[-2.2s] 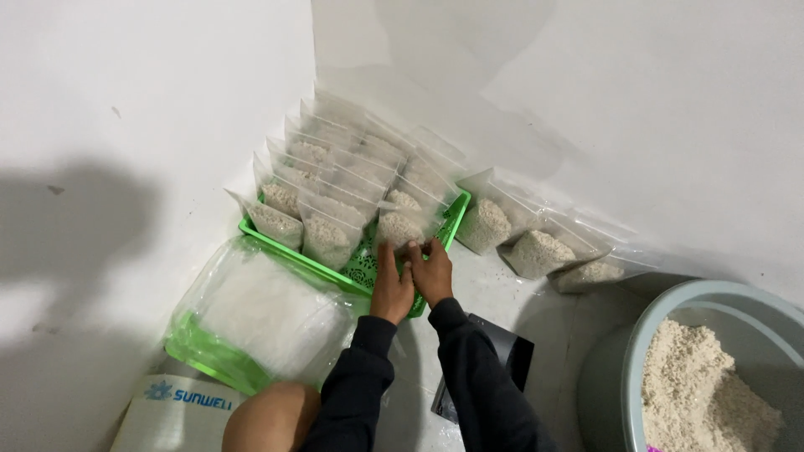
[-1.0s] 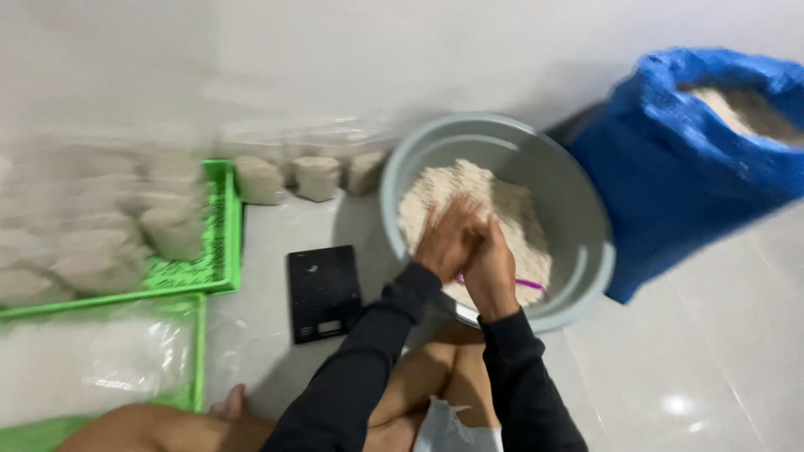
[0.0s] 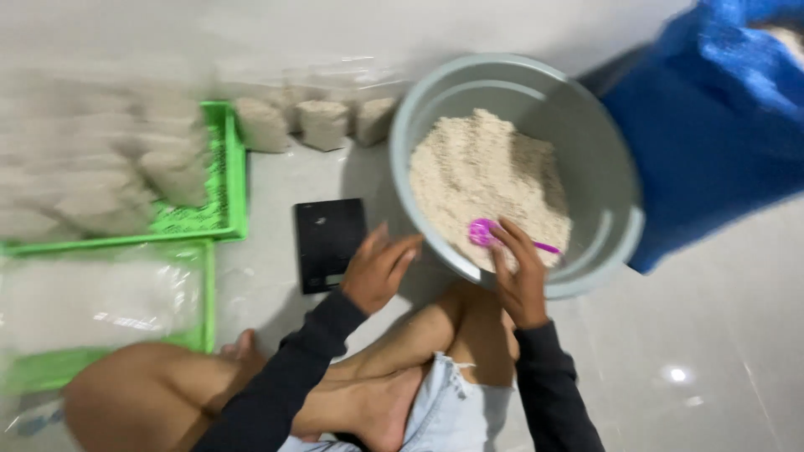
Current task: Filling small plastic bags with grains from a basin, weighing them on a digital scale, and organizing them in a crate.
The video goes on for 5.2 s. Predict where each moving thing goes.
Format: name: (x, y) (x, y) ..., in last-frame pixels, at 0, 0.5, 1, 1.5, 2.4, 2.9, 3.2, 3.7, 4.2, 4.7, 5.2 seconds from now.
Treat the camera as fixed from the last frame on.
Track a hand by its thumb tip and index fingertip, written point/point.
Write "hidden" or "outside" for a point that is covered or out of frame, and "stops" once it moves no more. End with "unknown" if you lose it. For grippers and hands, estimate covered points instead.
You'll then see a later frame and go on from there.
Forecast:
small clear zip bag: hidden hidden hidden hidden hidden hidden hidden (217, 259) (227, 266) (338, 236) (408, 266)
left hand: (411, 255)/(418, 239) (254, 294)/(264, 278) (147, 285)/(130, 272) (135, 279)/(117, 263) (147, 280)/(131, 262) (150, 278)/(134, 260) (165, 268)/(140, 238) (201, 240)/(199, 242) (202, 249)/(198, 250) (191, 262)/(185, 253) (310, 292)/(316, 269)
right hand: (493, 246)/(490, 227) (398, 299)/(395, 286) (210, 265)/(205, 256) (185, 270)/(191, 261) (227, 256)/(233, 261) (230, 256)/(238, 260) (207, 256)/(214, 258) (216, 262)/(221, 257) (247, 235)/(249, 235) (355, 205)/(358, 206) (454, 243)/(444, 242)

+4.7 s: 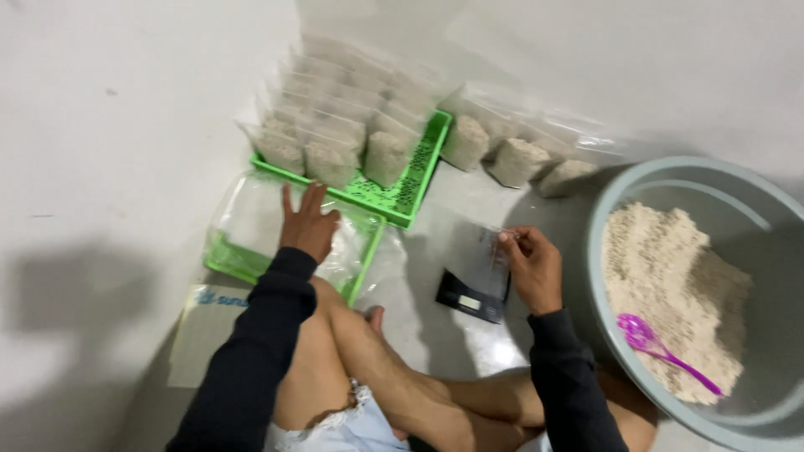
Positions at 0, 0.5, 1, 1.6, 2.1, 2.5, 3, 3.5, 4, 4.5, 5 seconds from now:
small clear zip bag: (475, 257) (543, 316) (590, 370) (553, 354) (549, 357) (558, 340) (581, 347) (586, 356) (594, 347) (589, 331) (587, 340)
left hand: (335, 227)/(333, 218) (436, 298)/(450, 280) (578, 419)/(618, 329) (555, 408)/(569, 307) (549, 414)/(565, 310) (582, 362)/(579, 319) (575, 348)/(583, 336) (572, 360)/(585, 333) (576, 357)/(601, 337) (589, 359)/(612, 339) (584, 380)/(619, 299)
right hand: (504, 236)/(504, 238) (603, 314)/(590, 308) (625, 353)/(607, 340) (571, 368)/(561, 357) (562, 368)/(555, 361) (561, 357)/(559, 354) (578, 358)/(575, 360) (583, 366)/(583, 375) (594, 353)/(587, 362) (590, 355)/(595, 330) (598, 348)/(598, 319)

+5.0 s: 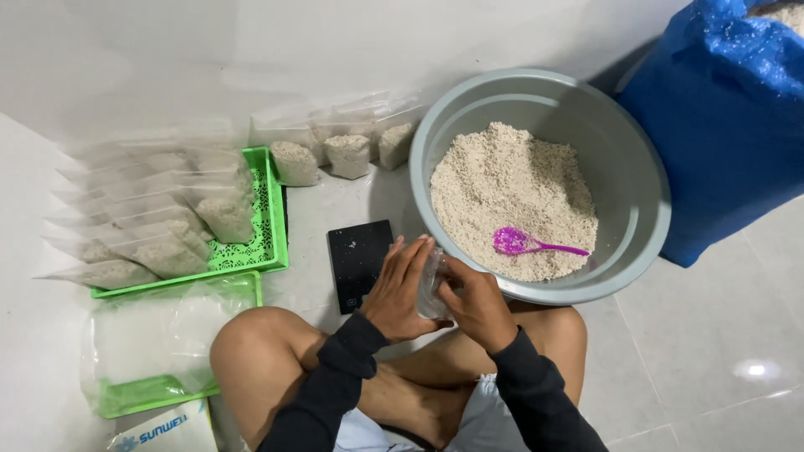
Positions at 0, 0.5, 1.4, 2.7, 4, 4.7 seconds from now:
small clear zip bag: (432, 284) (430, 259) (421, 272) (383, 290) (405, 282) (407, 293)
left hand: (451, 315)/(432, 239) (434, 276)/(419, 224) (425, 286)/(424, 235) (414, 316)/(380, 246) (420, 302)/(407, 264) (424, 329)/(407, 286)
right hand: (443, 285)/(433, 261) (453, 262)/(449, 241) (428, 256)/(424, 244) (403, 299)/(402, 296) (411, 310)/(406, 296) (418, 282)/(414, 283)

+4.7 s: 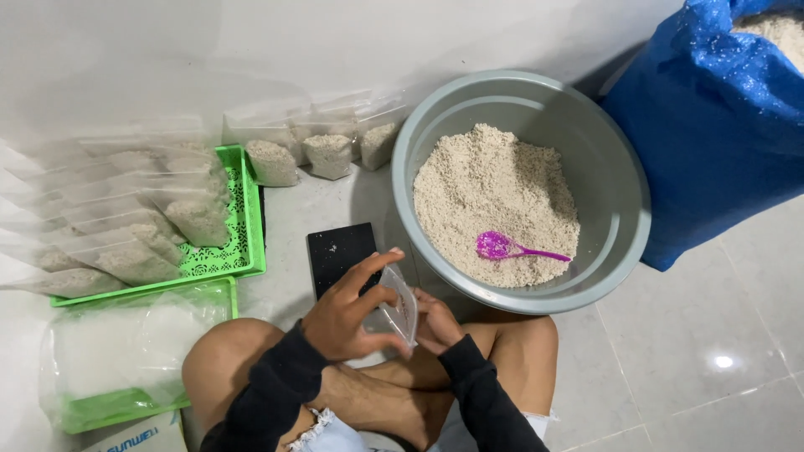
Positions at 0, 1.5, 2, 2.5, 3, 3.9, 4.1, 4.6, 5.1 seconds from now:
small clear zip bag: (394, 309) (407, 288) (407, 269) (476, 177) (470, 188) (477, 190) (478, 191) (489, 198) (473, 200)
pink plastic scoop: (515, 249) (515, 249) (515, 249) (516, 241) (503, 248) (491, 240) (505, 245) (562, 189) (493, 182)
left hand: (411, 352)/(394, 306) (406, 327)/(387, 299) (421, 300)/(389, 225) (477, 202)/(485, 143) (475, 217)/(471, 157) (479, 218)/(476, 160) (479, 218)/(477, 160) stops
right hand: (405, 294)/(402, 294) (421, 269)/(420, 266) (431, 254)/(430, 248) (521, 221)/(522, 214) (528, 259)/(527, 249) (495, 241)/(489, 244) (508, 244)/(502, 249) (579, 188)/(574, 201) (503, 196)/(504, 204)

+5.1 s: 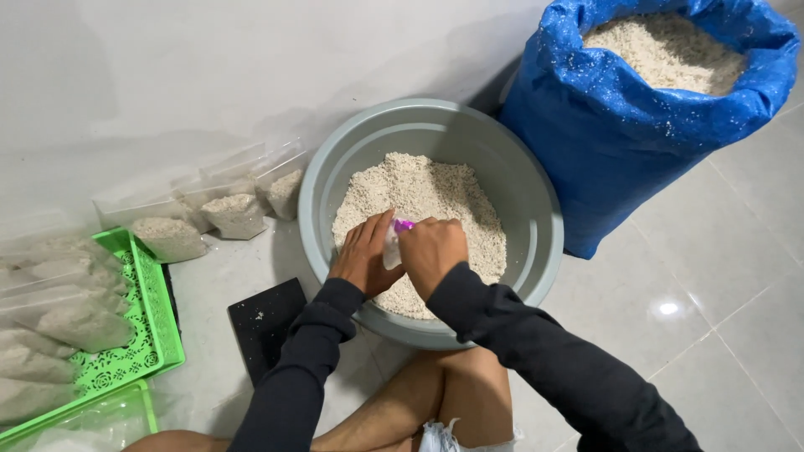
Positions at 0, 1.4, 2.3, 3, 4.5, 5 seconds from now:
pink plastic scoop: (407, 226) (449, 281) (427, 227) (455, 240) (422, 217) (464, 203)
left hand: (406, 264)/(393, 209) (400, 265)/(390, 215) (406, 265)/(392, 216) (397, 253)/(377, 213) stops
right hand: (421, 239)/(423, 246) (455, 278)/(451, 280) (452, 234)/(455, 235) (467, 250)/(470, 250) (439, 227)/(442, 230) (475, 211)/(482, 210)

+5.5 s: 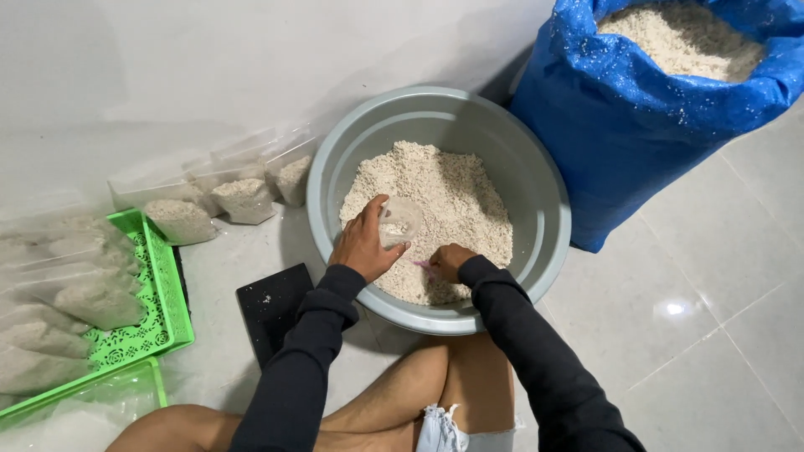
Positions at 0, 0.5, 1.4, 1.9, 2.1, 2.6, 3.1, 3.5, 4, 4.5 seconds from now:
small clear zip bag: (400, 222) (401, 223) (401, 225) (406, 227) (399, 230) (419, 210) (413, 239) (415, 246) (398, 250) (242, 318)
pink plastic scoop: (426, 264) (474, 228) (467, 191) (440, 278) stops
left hand: (401, 248)/(386, 198) (403, 247)/(387, 199) (404, 245)/(386, 196) (405, 252)/(401, 205) (392, 254)/(403, 210) (393, 191)/(392, 197) (385, 212)/(394, 216) (384, 219)/(396, 219) (353, 231)/(371, 230) (203, 310)/(218, 307)
right hand: (435, 269)/(432, 266) (485, 227)/(480, 230) (481, 204)/(487, 204) (434, 234)/(433, 217) (418, 244)/(416, 239) (454, 208)/(448, 212) (459, 220)/(451, 224) (455, 222)/(449, 226) (447, 223)/(434, 230) (285, 280)/(272, 286)

